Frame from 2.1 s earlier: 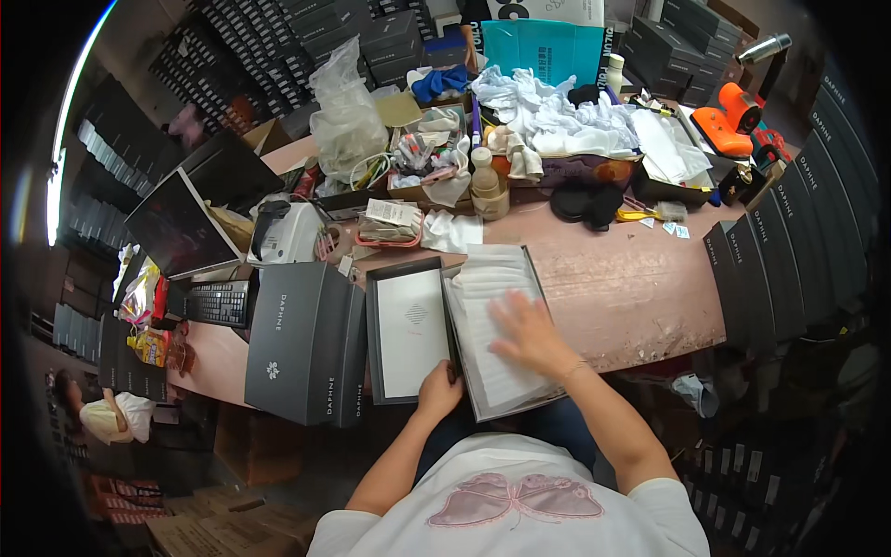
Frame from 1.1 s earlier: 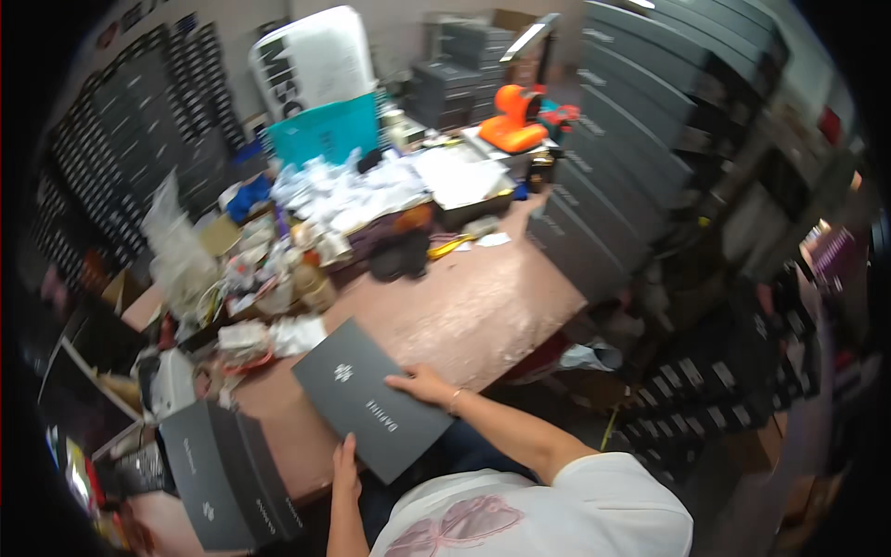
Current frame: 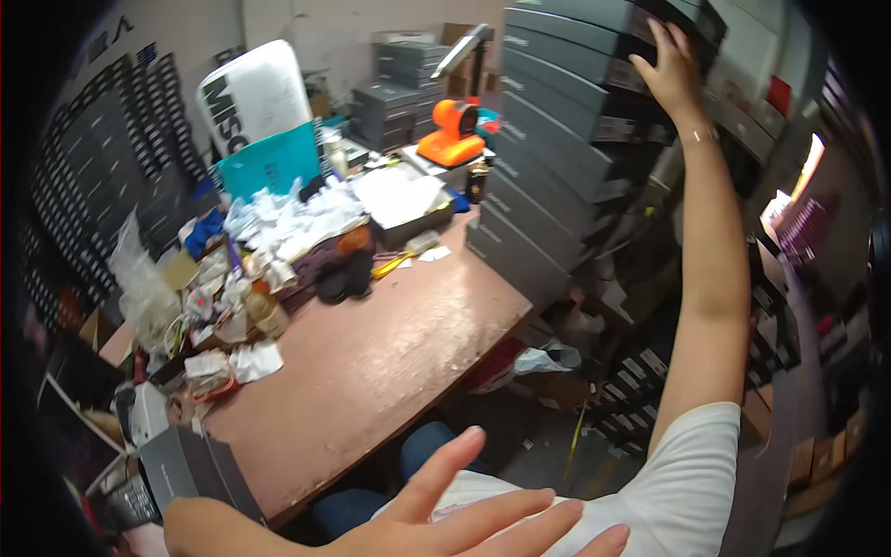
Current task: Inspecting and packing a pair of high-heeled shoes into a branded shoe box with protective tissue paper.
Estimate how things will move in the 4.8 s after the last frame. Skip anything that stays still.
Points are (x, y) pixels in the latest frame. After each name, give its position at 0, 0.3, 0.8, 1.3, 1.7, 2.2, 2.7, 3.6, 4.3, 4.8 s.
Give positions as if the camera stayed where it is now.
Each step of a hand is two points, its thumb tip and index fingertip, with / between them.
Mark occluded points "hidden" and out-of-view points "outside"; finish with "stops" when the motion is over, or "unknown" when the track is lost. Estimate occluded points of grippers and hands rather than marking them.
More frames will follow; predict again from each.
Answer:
dark grey shoe box lid: (173, 468) (173, 468) (177, 505) (334, 414) (311, 388) (272, 465) (263, 473) stops
dark grey shoe box base: (203, 469) (203, 469) (205, 502) (354, 415) (341, 406) stops
white paper tag: hidden hidden hidden hidden hidden hidden hidden (345, 418) (357, 436) (360, 445)
small blue and white desiccant packets: hidden hidden hidden hidden hidden hidden (347, 390) hidden (353, 437) (356, 435)
left hand: (505, 546)/(567, 506) outside/(573, 529) (162, 513)/(136, 502) (331, 441)/(341, 443) (339, 429)/(310, 412) (281, 468)/(263, 458) (446, 483)/(447, 462) (315, 415)/(346, 402) (329, 425)/(344, 413) (317, 430)/(340, 415)
right hand: (634, 46)/(649, 16) (401, 321)/(376, 288) (206, 511)/(214, 480) (397, 395)/(405, 398) (383, 348)/(372, 349) (393, 391)/(399, 358) (350, 455)/(351, 446) (361, 432)/(333, 412) (363, 396)/(347, 374) (379, 430)/(364, 408)

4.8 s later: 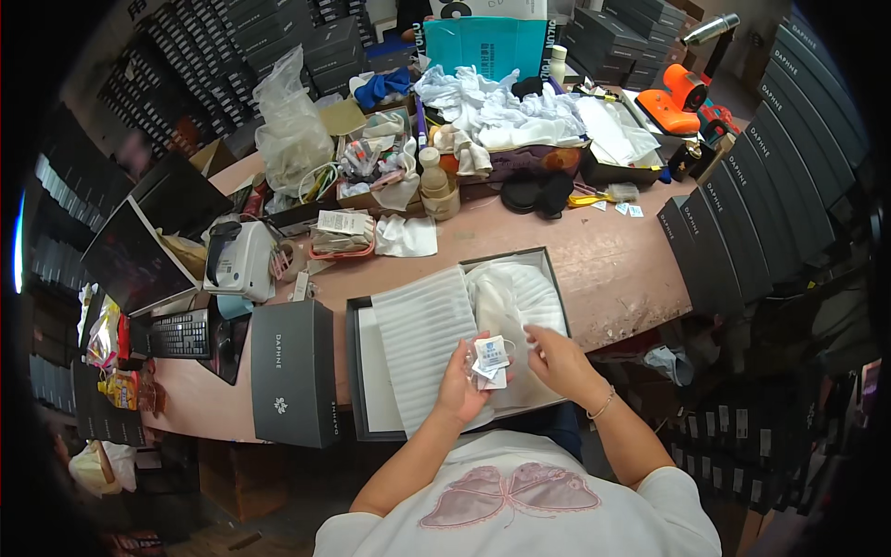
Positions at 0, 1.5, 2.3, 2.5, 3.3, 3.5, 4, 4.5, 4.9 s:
cream high-heeled shoe: hidden hidden (515, 312) (515, 312) (481, 308) (463, 314) (379, 342) (481, 285) (682, 256)
thin white shoe bag: hidden hidden (529, 317) (529, 317) (497, 311) (473, 294) (400, 319) (448, 271) (501, 334)
white ribbed foam sheet: (425, 345) (430, 337) (506, 320) (508, 324) (496, 307) stops
white paper tag: (490, 370) (489, 352) (489, 352) (489, 352) (489, 352) (489, 352) (489, 352) (489, 352) hidden
small blue and white desiccant packets: (489, 356) (510, 372) (510, 372) (510, 372) (510, 372) (510, 372) (510, 372) (510, 372) hidden
left hand: (458, 339)/(489, 333) (509, 396)/(507, 371) (476, 340)/(462, 327) (470, 339)/(463, 331) (454, 366)/(442, 340) (438, 343)/(459, 328) (455, 338)/(445, 316) (351, 241)/(352, 222) (476, 368)/(469, 358)
right hand: (525, 367)/(520, 338) (527, 318)/(532, 306) (507, 353)/(512, 315) (559, 320)/(578, 283) (506, 287)/(491, 255) (489, 273)/(492, 244) (476, 367)/(456, 324) (544, 358)/(544, 312) (595, 322)/(617, 285)

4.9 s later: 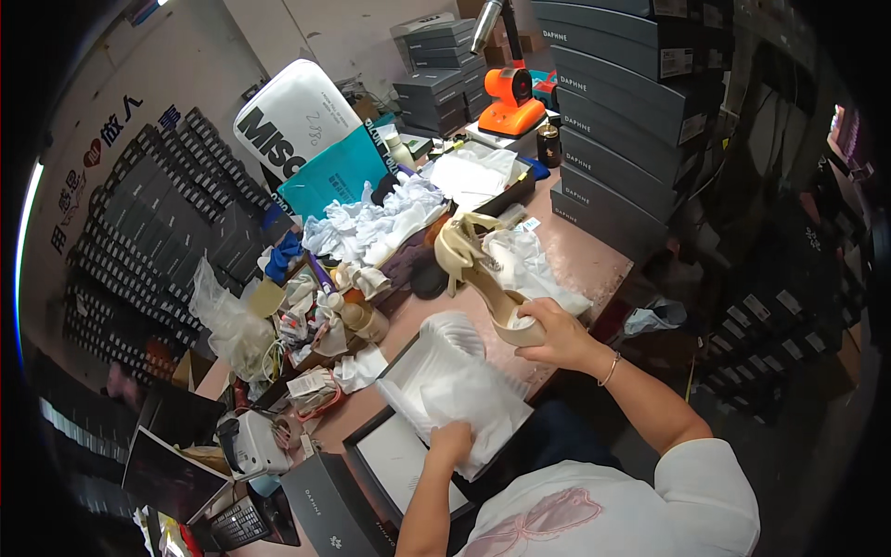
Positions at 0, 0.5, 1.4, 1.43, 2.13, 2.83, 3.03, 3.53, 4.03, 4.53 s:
cream high-heeled shoe: (487, 285) (437, 469) (409, 475) (410, 474) (437, 471) (401, 502) (397, 512) (392, 520) (398, 517) (387, 480)
thin white shoe bag: (471, 404) (450, 408) stops
crumpled tissue wad: hidden hidden (428, 455) (428, 455) (426, 465) (447, 447) (443, 452) (466, 405) (454, 403) (442, 400)
left hand: (472, 440)/(463, 435) (439, 462)/(470, 456) (406, 476)/(431, 451) (406, 477)/(431, 451) (406, 481)/(434, 459) (434, 471)/(443, 459) (435, 478)/(439, 465) (426, 473)/(442, 455) (426, 461)/(445, 444) (394, 483)/(419, 454)
right hand: (523, 353)/(521, 312) (468, 411)/(429, 412) (457, 434)/(457, 425) (453, 432)/(451, 423) (438, 445)/(425, 430) (449, 467)/(423, 442) (449, 476)/(430, 451) (469, 430)/(455, 418) (447, 447)/(443, 442) (437, 463)/(421, 440)

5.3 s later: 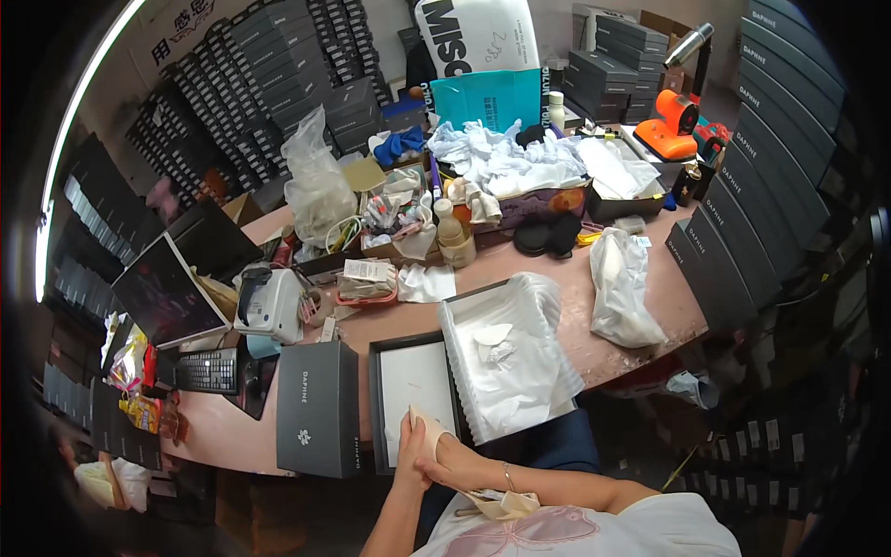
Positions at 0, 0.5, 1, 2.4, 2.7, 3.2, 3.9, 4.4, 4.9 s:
cream high-heeled shoe: (457, 460) (454, 457) (475, 454) (465, 457) (460, 441) (456, 450) (455, 427) (462, 426) (465, 435)
crumpled tissue wad: (494, 355) (494, 355) (494, 355) (494, 355) (490, 327) (475, 353) (482, 353) (465, 428) (446, 411)
white toe insert: (491, 334) (491, 334) (491, 334) (440, 426) (437, 417) (437, 423) (435, 400) (442, 402) hidden
left hand: (416, 419)/(418, 409) (425, 416)/(427, 399) (435, 456)/(461, 442) (446, 444)/(454, 437) (431, 431)/(456, 428) (431, 438)/(462, 435) (422, 417)/(456, 411) (441, 420)/(441, 408) (437, 425)/(464, 422)
right hand: (416, 463)/(416, 446) (421, 472)/(424, 431) (442, 465)/(456, 449) (481, 407)/(465, 392) (498, 338)/(482, 327) (479, 386)/(452, 362) (484, 375)/(476, 357) (470, 439)/(459, 412) (454, 413)/(446, 366)

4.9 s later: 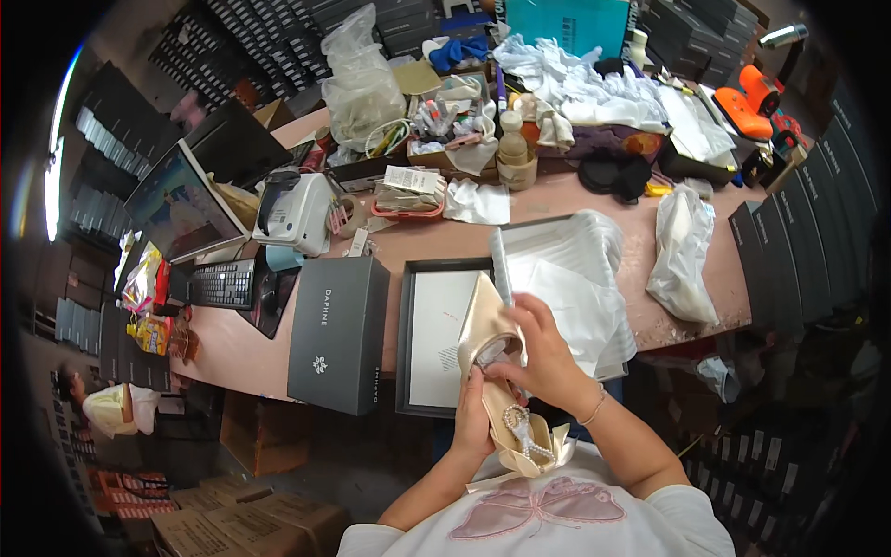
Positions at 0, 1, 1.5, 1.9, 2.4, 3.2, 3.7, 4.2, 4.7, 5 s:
cream high-heeled shoe: (501, 379) (425, 293) stops
cream high-heeled shoe: (682, 256) (555, 281) (486, 323) (557, 262) (528, 377) (510, 379) (510, 370) (496, 374) (487, 353) (489, 372)
thin white shoe bag: (682, 253) (560, 276) (461, 369) (458, 303) (563, 295) stops
crumpled tissue wad: hidden hidden hidden hidden (602, 355) (498, 345) (502, 347) (562, 301) stops
left hand: (477, 367)/(506, 367) (563, 344)/(534, 301) (432, 336)/(455, 318) (385, 342)/(402, 305) (535, 314)/(554, 302) (463, 356)/(504, 341) (457, 347)/(497, 335) (457, 345)/(492, 330) (436, 343)/(479, 329) (447, 352)/(472, 332)
right hand: (500, 356)/(503, 302) (593, 344)/(595, 318) (521, 400)/(509, 367) (612, 304)/(629, 280) (638, 364)/(622, 324) (504, 353)/(509, 346) (520, 359)/(527, 355) (498, 358)/(495, 349) (494, 370)/(495, 321) (443, 371)/(456, 350)

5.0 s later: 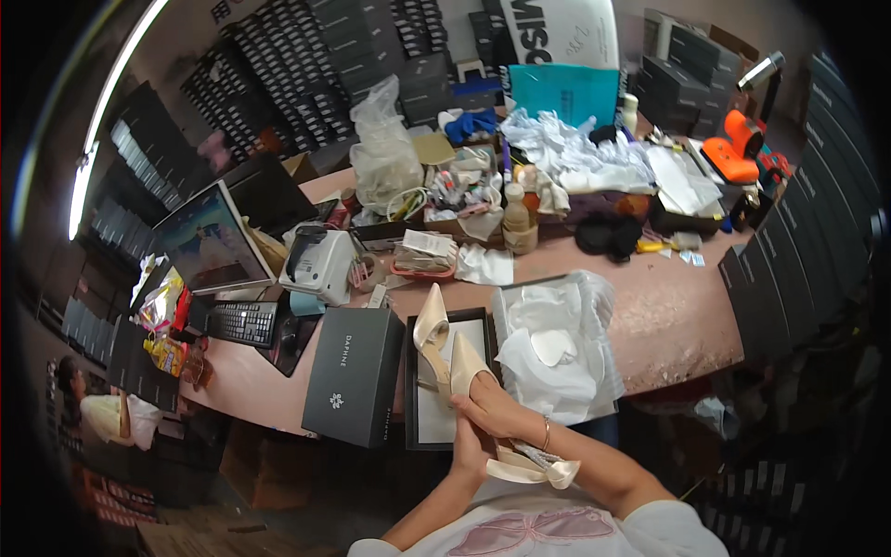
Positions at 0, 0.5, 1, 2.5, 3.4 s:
cream high-heeled shoe: (491, 415) (496, 444) (505, 434) (509, 410) (485, 420)
white toe insert: (553, 345) (553, 345) (553, 345) (544, 349) (477, 393)
left hand: (452, 392)/(475, 377) (457, 379)/(451, 363) (461, 411)/(484, 402) (467, 389)/(504, 382) (475, 397)/(504, 398)
right hand: (449, 407)/(461, 392) (449, 439)/(455, 393) (458, 445)/(469, 405) (558, 346)/(566, 338) (566, 345)/(559, 334)

